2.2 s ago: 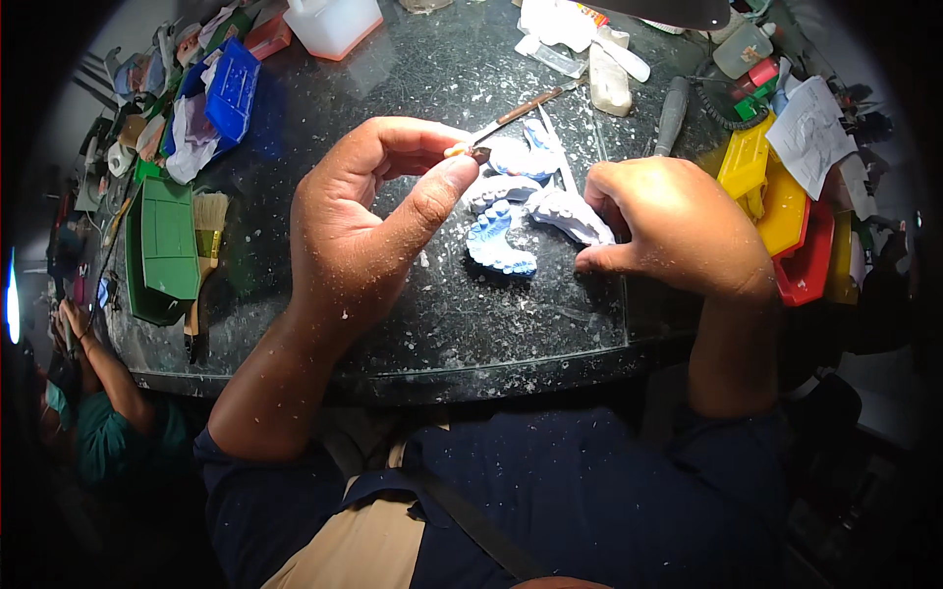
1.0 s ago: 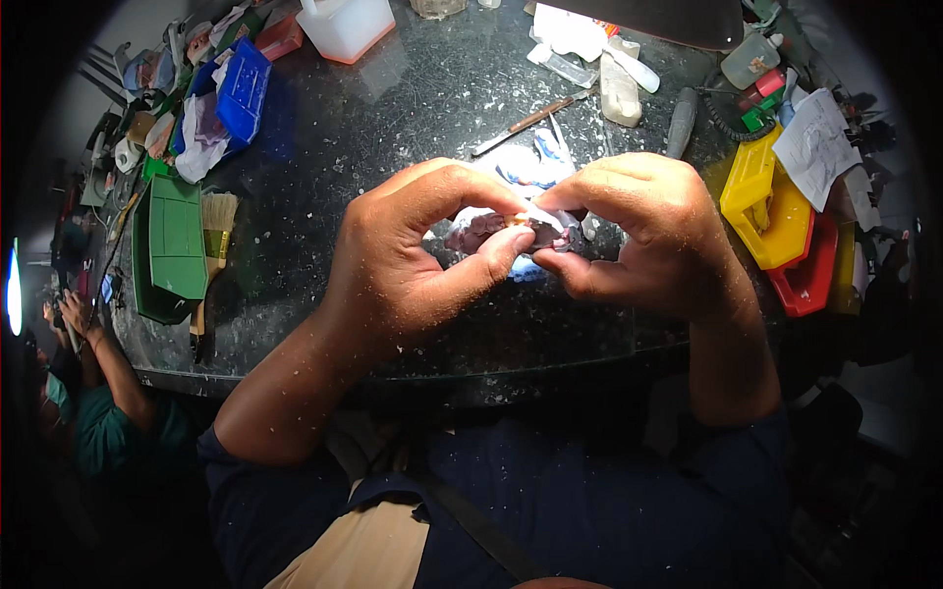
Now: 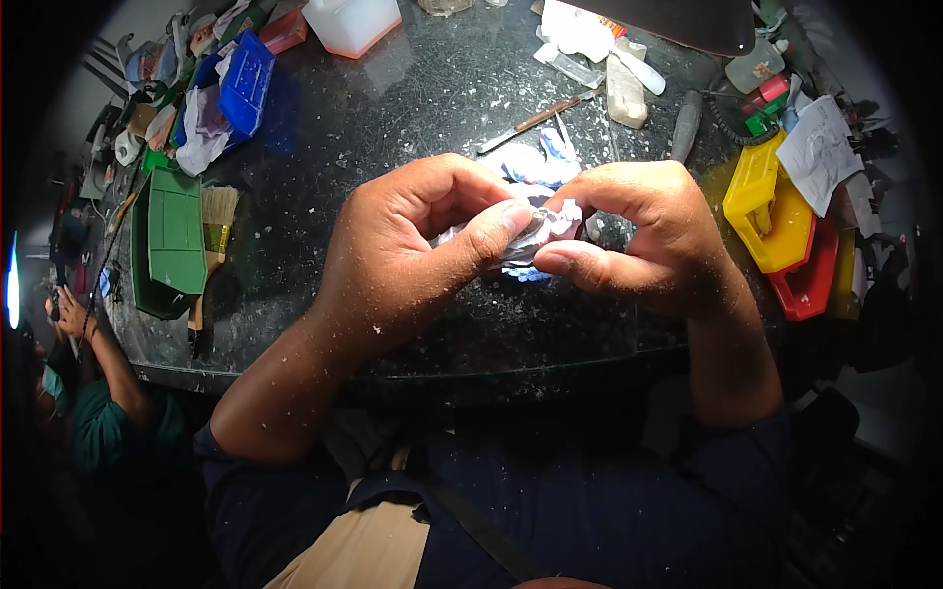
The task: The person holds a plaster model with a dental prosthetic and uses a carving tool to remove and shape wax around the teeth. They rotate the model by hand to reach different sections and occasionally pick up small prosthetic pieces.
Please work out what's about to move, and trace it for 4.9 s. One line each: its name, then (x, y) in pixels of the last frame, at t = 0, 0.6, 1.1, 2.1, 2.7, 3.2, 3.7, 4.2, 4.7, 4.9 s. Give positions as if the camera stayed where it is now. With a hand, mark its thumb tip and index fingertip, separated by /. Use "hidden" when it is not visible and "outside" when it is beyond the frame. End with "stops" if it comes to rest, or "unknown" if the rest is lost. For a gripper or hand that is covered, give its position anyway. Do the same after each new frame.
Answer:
pale lavender plaster dental model: (528, 236) (530, 236) (536, 222) (535, 199) (532, 198) (523, 199) (521, 198) (520, 195) (522, 192) (531, 187)
small partial denture with metal frame: hidden hidden hidden (543, 201) (551, 211) hidden hidden hidden hidden (607, 162)
left hand: (511, 214)/(514, 203) (515, 215)/(511, 204) (515, 212)/(513, 185) (489, 190)/(490, 129) (500, 228)/(485, 150) (497, 237)/(484, 154) (497, 235)/(483, 155) (498, 235)/(485, 155) (498, 228)/(489, 153) (495, 218)/(486, 146)
right hand: (544, 261)/(559, 221) (544, 264)/(558, 225) (563, 222)/(560, 182) (549, 235)/(569, 178) (557, 226)/(570, 188) (562, 221)/(569, 194) (559, 220)/(569, 193) (555, 217)/(567, 190) (561, 222)/(574, 197) (610, 170)/(629, 147)

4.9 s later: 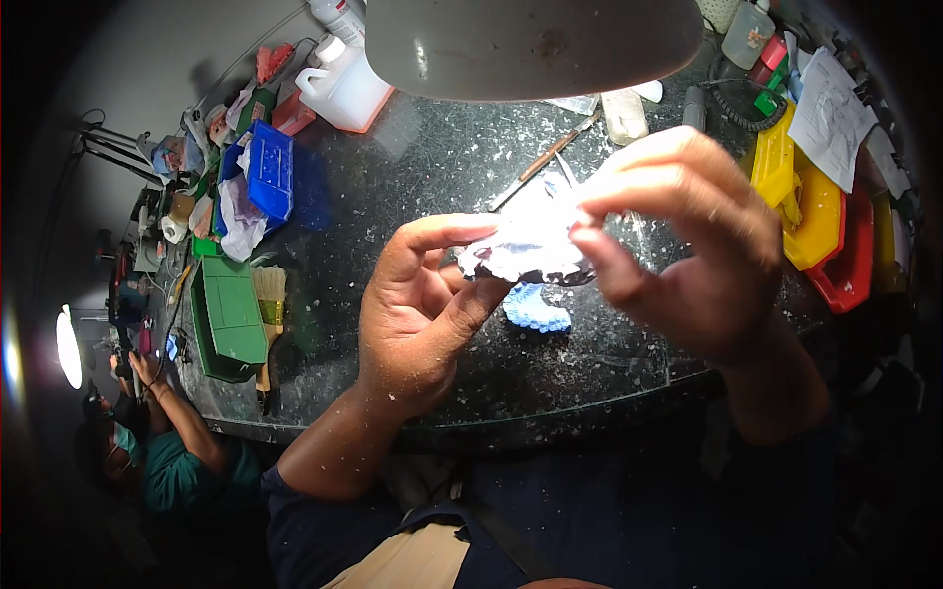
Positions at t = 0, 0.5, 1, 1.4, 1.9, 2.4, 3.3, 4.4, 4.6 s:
pale lavender plaster dental model: (528, 250) (522, 256) (523, 251) (454, 197) (438, 180) (449, 186) (470, 208) (480, 248) (481, 247)
small partial denture with metal frame: (585, 219) (583, 257) (581, 283) (580, 299) stops
steel scalpel carving tool: (569, 174) (569, 174) (569, 174) (569, 174) (591, 210) (598, 176) (634, 142) (586, 291) (586, 288)
left hand: (498, 287)/(479, 218) (484, 298)/(458, 215) (484, 292)/(456, 210) (411, 228)/(403, 170) (397, 195)/(406, 169) (399, 195)/(417, 187) (425, 220)/(422, 187) (486, 289)/(417, 230) (487, 289)/(420, 229)
right hand: (593, 224)/(603, 200) (607, 243)/(611, 218) (593, 292)/(600, 271) (626, 158)/(639, 148) (600, 202)/(608, 181) (616, 179)/(615, 161) (680, 129)/(639, 126) (600, 296)/(615, 264) (597, 286)/(610, 263)

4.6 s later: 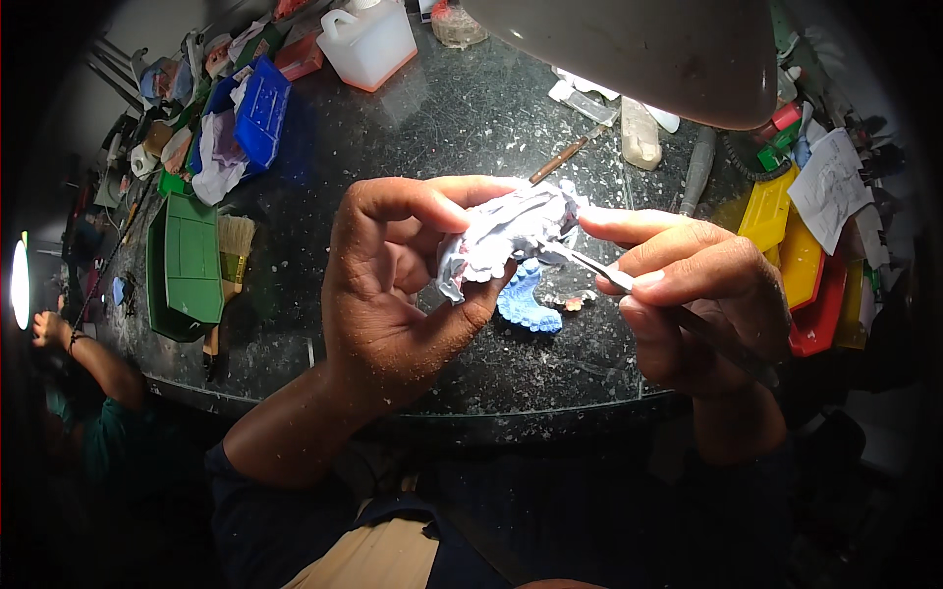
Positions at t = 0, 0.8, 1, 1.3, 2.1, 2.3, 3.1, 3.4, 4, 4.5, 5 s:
pale lavender plaster dental model: (508, 233) (508, 232) (507, 232) (508, 232) (515, 236) (508, 237) (514, 236) (516, 236) (515, 239) (513, 249) (516, 276)
steel scalpel carving tool: (645, 293) (645, 295) (649, 293) (643, 294) (599, 326) (589, 329) (595, 327) (629, 315) (676, 299) (665, 303) (641, 288)
left hand: (499, 277)/(453, 199) (497, 278)/(452, 203) (497, 283)/(450, 208) (496, 282)/(451, 209) (505, 294)/(453, 210) (506, 289)/(448, 207) (500, 295)/(455, 208) (502, 292)/(456, 212) (511, 281)/(455, 197) (504, 286)/(469, 208) (466, 217)/(530, 202)
right hand: (625, 293)/(647, 273) (627, 296)/(648, 282) (631, 297)/(649, 284) (628, 301)/(647, 287) (598, 339)/(618, 325) (585, 344)/(610, 329) (577, 345)/(598, 320) (622, 332)/(642, 319) (659, 305)/(677, 274) (653, 313)/(672, 281) (655, 295)/(666, 256)

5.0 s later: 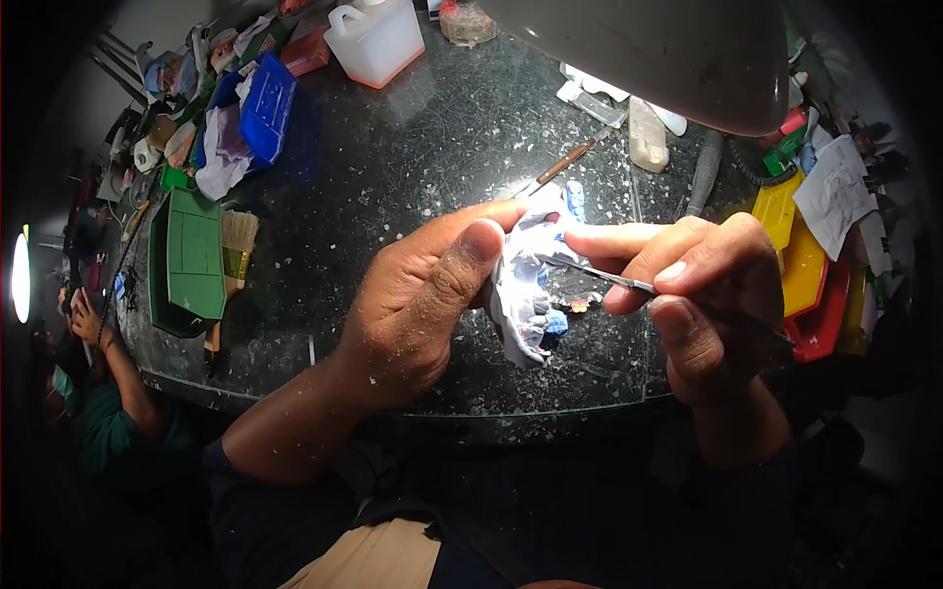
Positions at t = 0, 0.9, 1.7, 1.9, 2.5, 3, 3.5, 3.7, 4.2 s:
pale lavender plaster dental model: (526, 277) (523, 284) (518, 284) (502, 274) (474, 293) (404, 196) (430, 180) (431, 178) (277, 127)
steel scalpel carving tool: (654, 292) (646, 307) (647, 315) (689, 266) (643, 257) (641, 242) (653, 309) stops
round white lidded jar: hidden hidden hidden hidden hidden (814, 489) (783, 412) (772, 352) (663, 248)
left hand: (479, 217)/(540, 203) (475, 215)/(535, 208) (475, 214)/(538, 209) (450, 193)/(525, 200) (454, 190)/(560, 256) (401, 142)/(485, 153) (406, 135)/(499, 139) (411, 130)/(502, 136) (253, 106)/(314, 66)
right hand: (666, 299)/(677, 261) (641, 306)/(661, 280) (641, 314)/(662, 284) (673, 272)/(696, 240) (656, 242)/(635, 217) (661, 256)/(666, 219) (783, 374)/(830, 339) (755, 364)/(802, 334) (666, 261)/(715, 161)

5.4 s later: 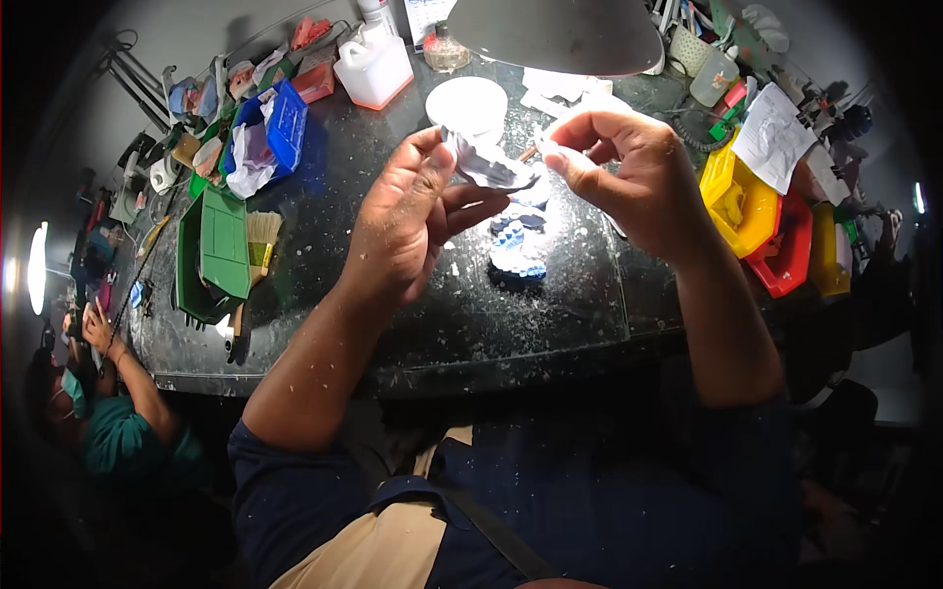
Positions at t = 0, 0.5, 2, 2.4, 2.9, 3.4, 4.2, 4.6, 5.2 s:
pale lavender plaster dental model: (486, 162) (521, 190) (518, 197) (513, 204) (512, 225) (511, 230) (517, 219) (518, 219) (509, 197)
small partial denture with metal frame: hidden (529, 188) (519, 191) (515, 207) (504, 226) (506, 224) (498, 222) (499, 222) (503, 206)
left hand: (437, 138)/(464, 126) (489, 193)/(489, 154) (462, 178)/(483, 155) (499, 234)/(492, 150) (512, 271)/(513, 206) (512, 278)/(514, 205) (514, 253)/(526, 187) (515, 259)/(526, 192) (508, 233)/(482, 145)
right hand: (553, 158)/(560, 147) (541, 204)/(541, 178) (530, 242)/(548, 175) (534, 241)/(544, 183) (536, 258)/(541, 189) (538, 270)/(542, 197) (540, 256)/(541, 183) (539, 259)/(540, 186) (545, 236)/(546, 163)

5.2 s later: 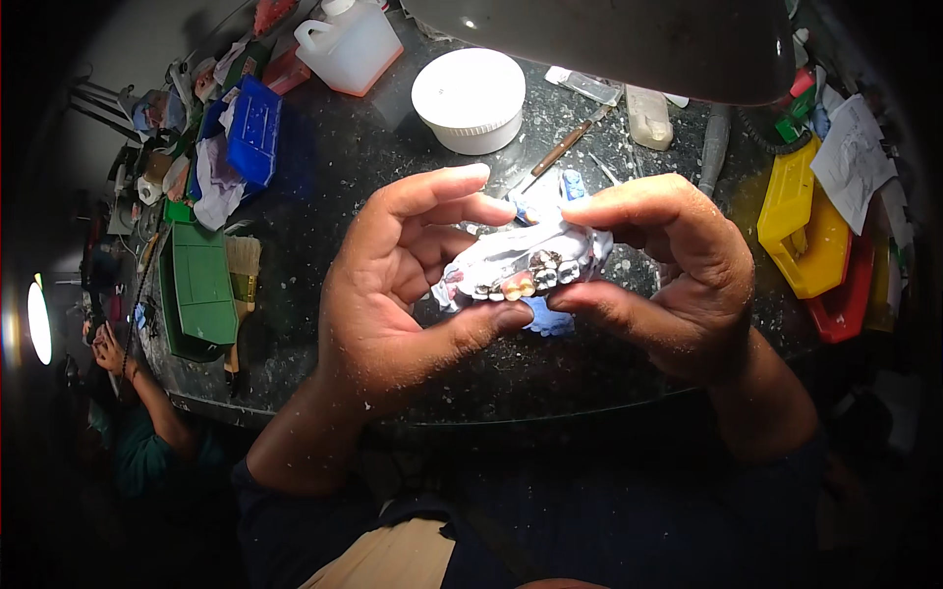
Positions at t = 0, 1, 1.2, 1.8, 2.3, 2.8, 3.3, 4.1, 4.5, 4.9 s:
pale lavender plaster dental model: (522, 262) (524, 262) (535, 253) (510, 250) (511, 273) (506, 281) (508, 287) (513, 292) (510, 291) (514, 284)
small partial denture with metal frame: (510, 284) (534, 279) (533, 273) (527, 242) (519, 255) (529, 269) hidden hidden hidden (528, 269)
left hand: (519, 315)/(479, 174) (506, 301)/(492, 222) (503, 293)/(495, 226) (507, 294)/(489, 191) (512, 314)/(473, 219) (519, 332)/(463, 239) (522, 336)/(464, 243) (526, 350)/(476, 247) (525, 348)/(476, 246) (523, 341)/(467, 234)
right hand: (571, 313)/(578, 211) (568, 292)/(562, 231) (574, 285)/(563, 224) (563, 316)/(572, 199) (558, 316)/(549, 237) (563, 308)/(538, 248) (566, 315)/(521, 267) (561, 327)/(540, 279) (559, 330)/(542, 283) (568, 323)/(595, 275)

